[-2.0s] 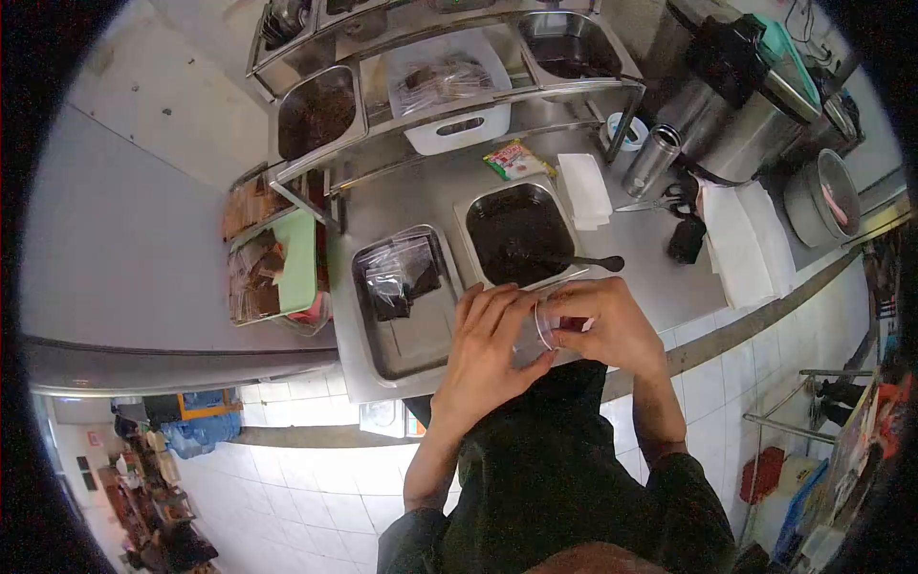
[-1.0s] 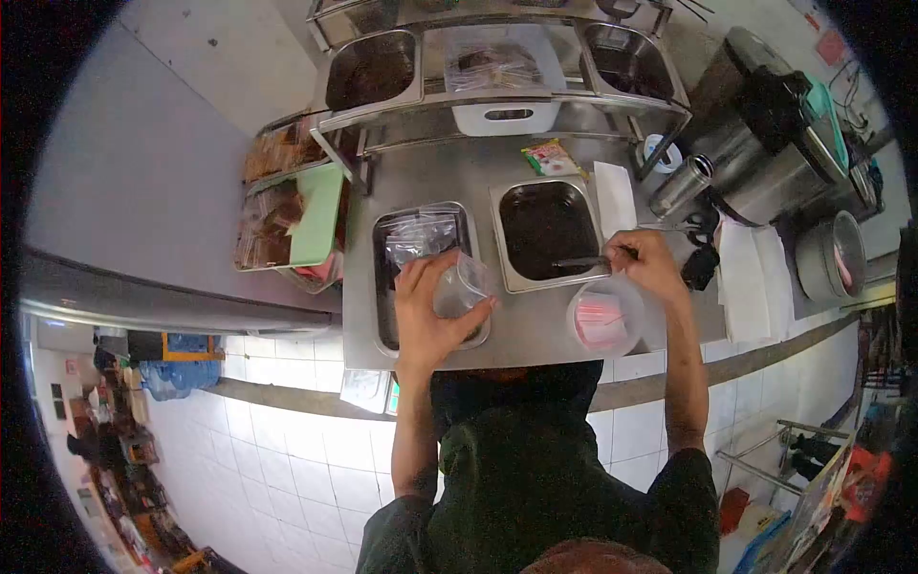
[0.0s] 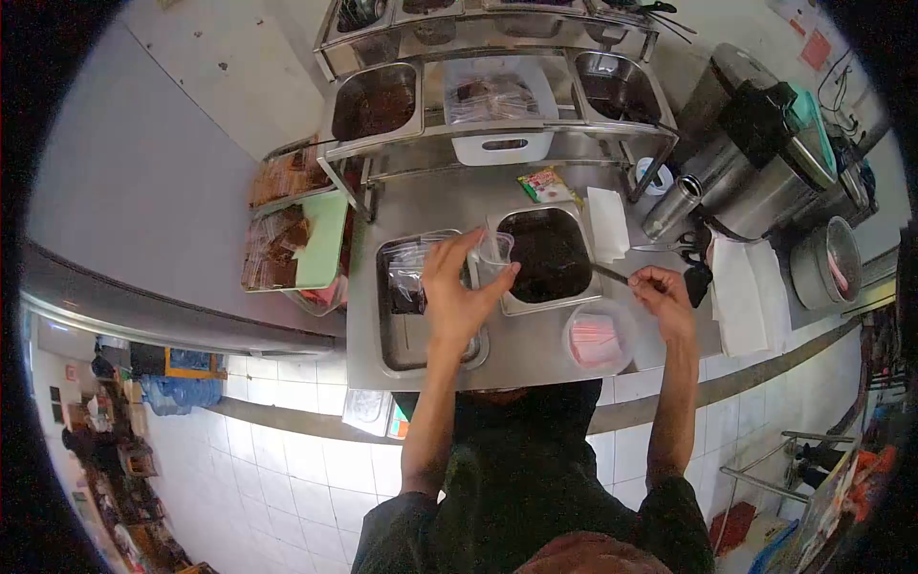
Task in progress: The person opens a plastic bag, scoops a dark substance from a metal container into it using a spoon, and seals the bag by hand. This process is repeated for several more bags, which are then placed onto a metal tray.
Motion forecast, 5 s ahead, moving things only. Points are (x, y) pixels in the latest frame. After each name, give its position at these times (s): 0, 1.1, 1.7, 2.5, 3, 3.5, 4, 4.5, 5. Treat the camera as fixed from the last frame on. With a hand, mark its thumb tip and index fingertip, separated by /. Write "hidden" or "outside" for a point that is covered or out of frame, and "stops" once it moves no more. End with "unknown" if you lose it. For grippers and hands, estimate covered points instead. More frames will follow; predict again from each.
black long-handled spoon: (602, 271) (623, 227) (626, 230) (615, 248) (615, 252) (631, 243) hidden hidden hidden
small clear zip bag: (489, 255) (539, 246) (541, 245) (540, 245) (538, 246) (541, 233) (542, 239) (528, 237) (543, 265)
left hand: (511, 268)/(483, 233) (564, 255)/(536, 217) (566, 255)/(536, 216) (561, 253)/(532, 217) (562, 253)/(534, 222) (559, 257)/(524, 213) (556, 274)/(515, 228) (516, 255)/(503, 246) (527, 249)/(519, 249)
right hand: (632, 280)/(633, 283) (676, 242)/(680, 245) (681, 248)/(687, 244) (677, 274)/(680, 267) (674, 281)/(677, 277) (675, 242)/(672, 246) (566, 256)/(568, 236) (569, 247)/(568, 235) (559, 260)/(566, 253)

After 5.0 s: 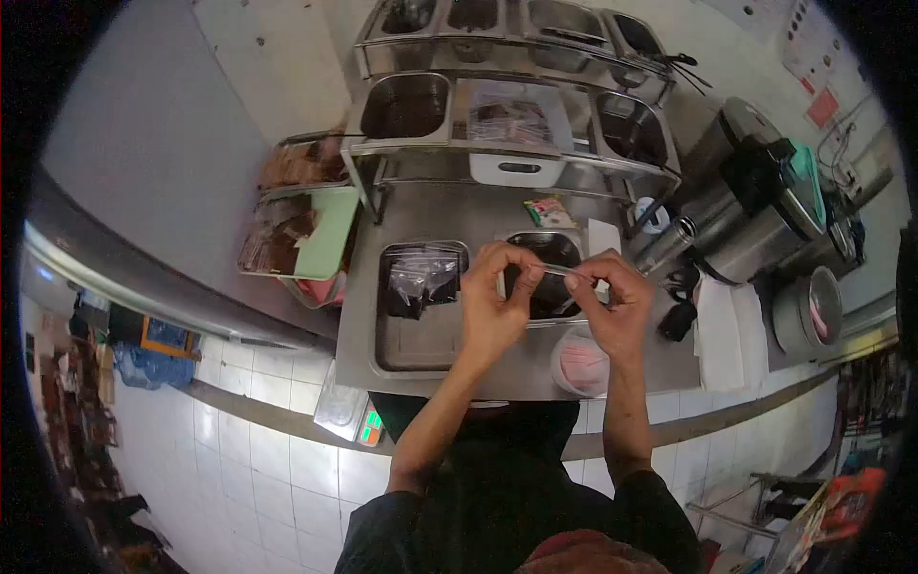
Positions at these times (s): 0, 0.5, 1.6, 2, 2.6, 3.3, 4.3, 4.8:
small clear zip bag: (548, 284) (556, 294) (434, 290) stops
small clear zip bag: hidden hidden hidden (589, 346) (528, 315) (523, 332) (534, 336) (490, 347)
left hand: (539, 266)/(532, 265) (551, 288)/(546, 283) (439, 275)/(421, 250) (506, 327)/(503, 309) (529, 343)/(526, 338) (522, 344)/(517, 339) (536, 358)/(535, 301) (508, 365)/(501, 318)
right hand: (568, 280)/(575, 274) (564, 292)/(573, 287) (600, 357)/(596, 342) (604, 354)/(604, 337) (537, 353)/(546, 317) (534, 334)/(536, 303) (557, 352)/(552, 329) (602, 310)/(613, 302)

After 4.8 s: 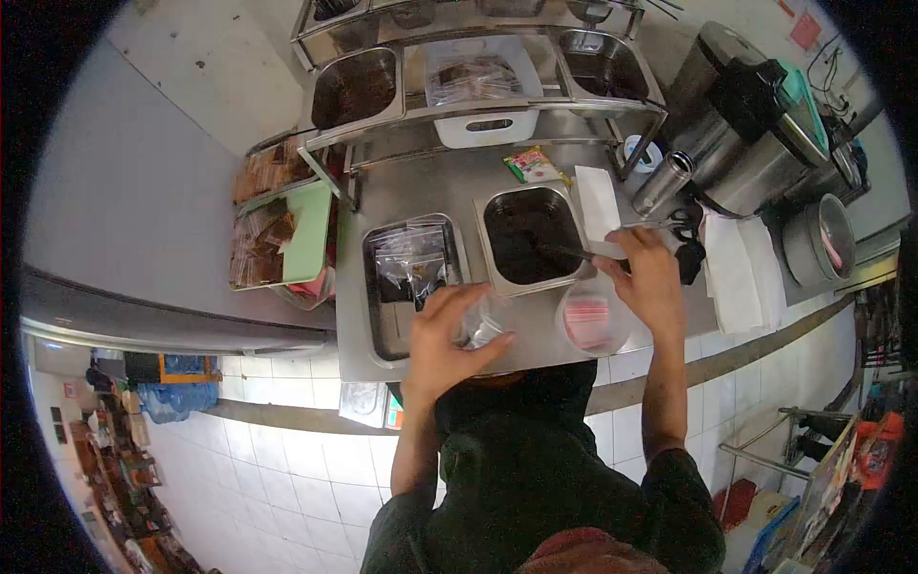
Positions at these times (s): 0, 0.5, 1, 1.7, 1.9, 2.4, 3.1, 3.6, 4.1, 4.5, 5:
black long-handled spoon: (577, 253) (570, 260) (579, 257) (601, 238) (621, 199) (616, 205) (622, 208) (621, 213) (619, 218) (615, 227) (611, 231)
small clear zip bag: (480, 321) (446, 312) (464, 283) (483, 246) (507, 230) (527, 228) stops
left hand: (504, 337)/(488, 289) (470, 321)/(442, 274) (487, 295)/(443, 235) (507, 254)/(456, 195) (530, 243)/(475, 178) (554, 240)/(492, 171) (559, 241)/(492, 168) (562, 239)/(491, 167) (558, 237)/(486, 167) stops
right hand: (598, 264)/(609, 254) (580, 252)/(582, 249) (606, 255)/(605, 262) (641, 249)/(640, 261) (671, 222)/(668, 236) (668, 225)/(670, 233) (681, 226)/(686, 232) (680, 232)/(690, 231) (682, 246)/(689, 239) (674, 260)/(683, 251) (676, 258)/(679, 253)

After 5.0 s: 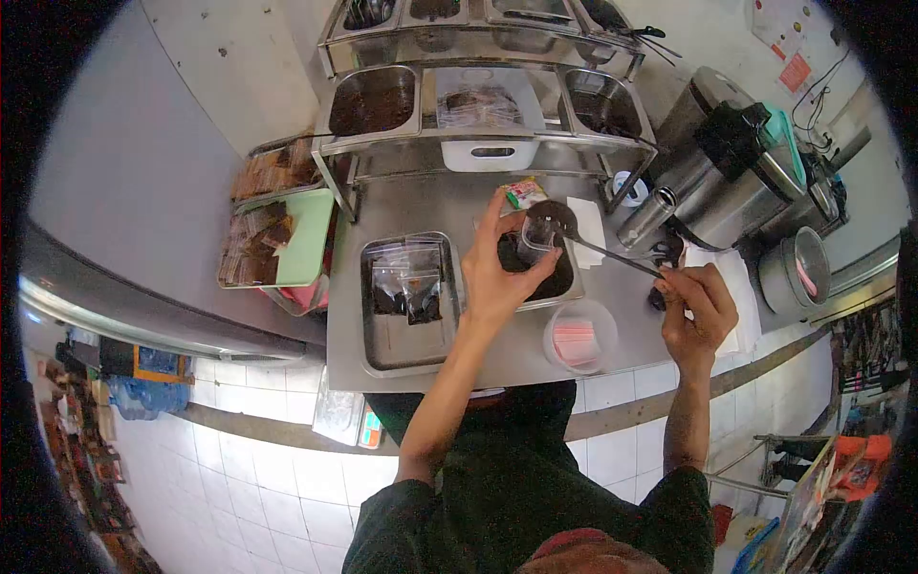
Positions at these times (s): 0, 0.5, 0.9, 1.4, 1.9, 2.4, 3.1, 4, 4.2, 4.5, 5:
black long-handled spoon: (605, 253) (622, 227) (576, 268) hidden hidden hidden (581, 275) (581, 275) hidden hidden hidden
small clear zip bag: (531, 243) (534, 243) (530, 241) (536, 246) (541, 251) (546, 250) (412, 292) (394, 291) stops
small clear zip bag: hidden hidden hidden hidden hidden hidden hidden (564, 298) (543, 299) (553, 311) (535, 302)
left hand: (555, 254)/(496, 188) (557, 254)/(498, 189) (553, 254)/(492, 193) (543, 247)/(499, 201) (542, 238)/(522, 203) (548, 242)/(534, 210) (398, 296)/(386, 273) (566, 317)/(565, 312) (554, 318)/(551, 313) (549, 322)/(548, 319) (538, 311)/(531, 307)
right hand: (663, 276)/(666, 271) (670, 252)/(671, 258) (598, 277)/(605, 267) (544, 252)/(551, 231) (559, 248)/(563, 242) (561, 249)/(563, 237) (579, 325)/(573, 316) (579, 319)/(596, 291) (566, 319)/(577, 292) (563, 308)/(569, 292) (553, 302)/(552, 284)

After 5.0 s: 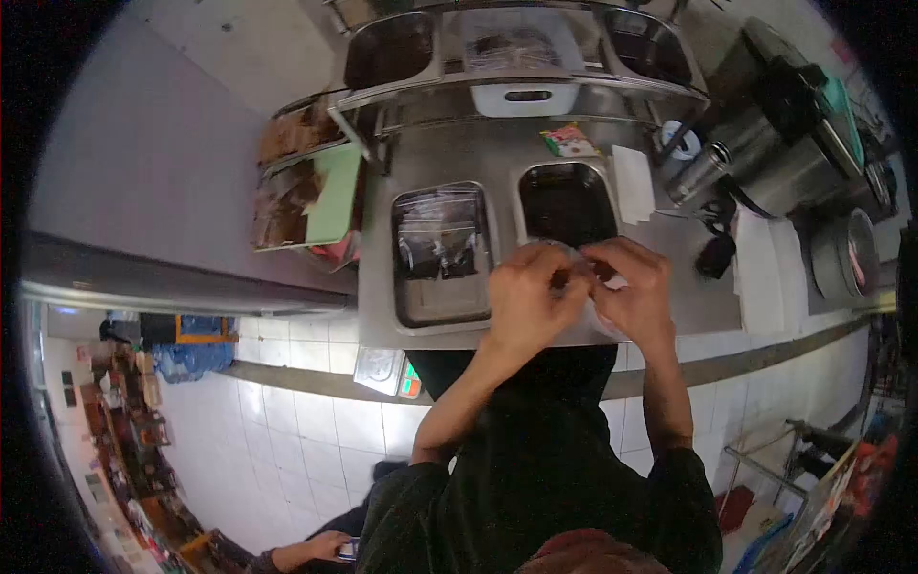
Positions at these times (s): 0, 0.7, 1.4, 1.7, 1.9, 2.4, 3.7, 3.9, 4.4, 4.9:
black long-handled spoon: hidden hidden (616, 247) (614, 224) (614, 241) (613, 237) (642, 174) stops
small clear zip bag: (571, 264) (570, 265) (495, 275) (480, 273) (485, 267) (500, 233) (557, 190) stops
left hand: (574, 274)/(566, 269) (558, 260)/(548, 206) (513, 291)/(494, 238) (503, 288)/(481, 239) (507, 284)/(485, 234) (519, 252)/(498, 202) (580, 205)/(554, 170) (579, 202)/(551, 166) stops
right hand: (591, 265)/(591, 245) (600, 288)/(596, 258) (630, 256)/(637, 245) (644, 238)/(633, 226) (636, 241)/(630, 232) (646, 240)/(645, 247) (704, 198)/(708, 222) (704, 201)/(709, 223) (716, 200)/(721, 218) (717, 206)/(724, 221)

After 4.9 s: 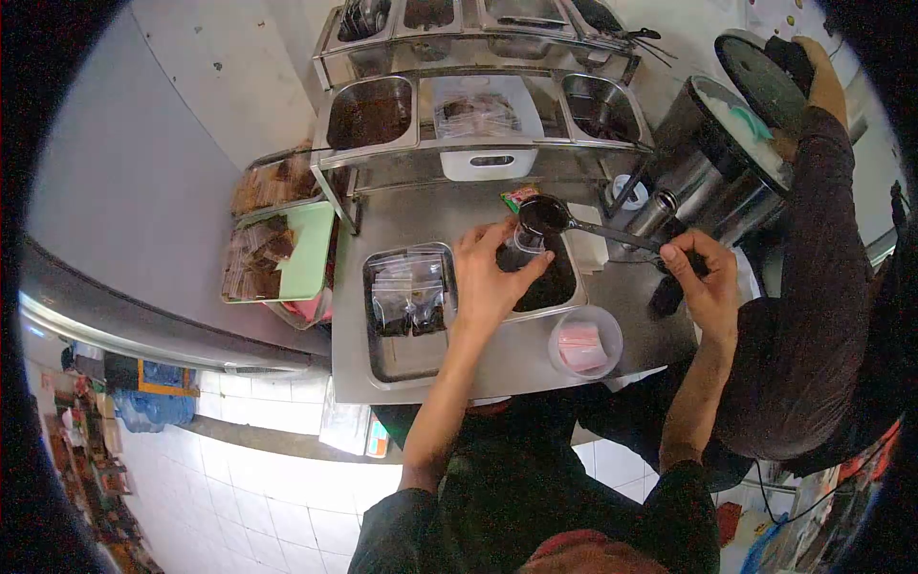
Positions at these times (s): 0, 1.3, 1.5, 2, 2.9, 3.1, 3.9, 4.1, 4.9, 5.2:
black long-handled spoon: (600, 230) (598, 240) (595, 245) (596, 248) hidden hidden hidden hidden (572, 289) (572, 289)
small clear zip bag: (522, 247) (527, 240) (526, 240) (526, 240) (529, 249) (532, 256) (534, 287) (508, 297) (449, 303) (441, 319)
left hand: (544, 257)/(513, 226) (548, 250)/(511, 204) (548, 251)/(510, 203) (548, 251)/(508, 204) (546, 261)/(500, 204) (539, 263)/(494, 211) (521, 272)/(520, 267) (493, 283)/(491, 281) (463, 298)/(451, 277) (554, 344)/(556, 332)
right hand: (664, 247)/(671, 259) (658, 272)/(669, 266) (651, 277)/(663, 270) (649, 275)/(661, 272) (544, 262)/(556, 238) (534, 254)/(542, 237) (536, 275)/(539, 264) (515, 297)/(515, 276) (597, 343)/(588, 328) (611, 339)/(610, 327)

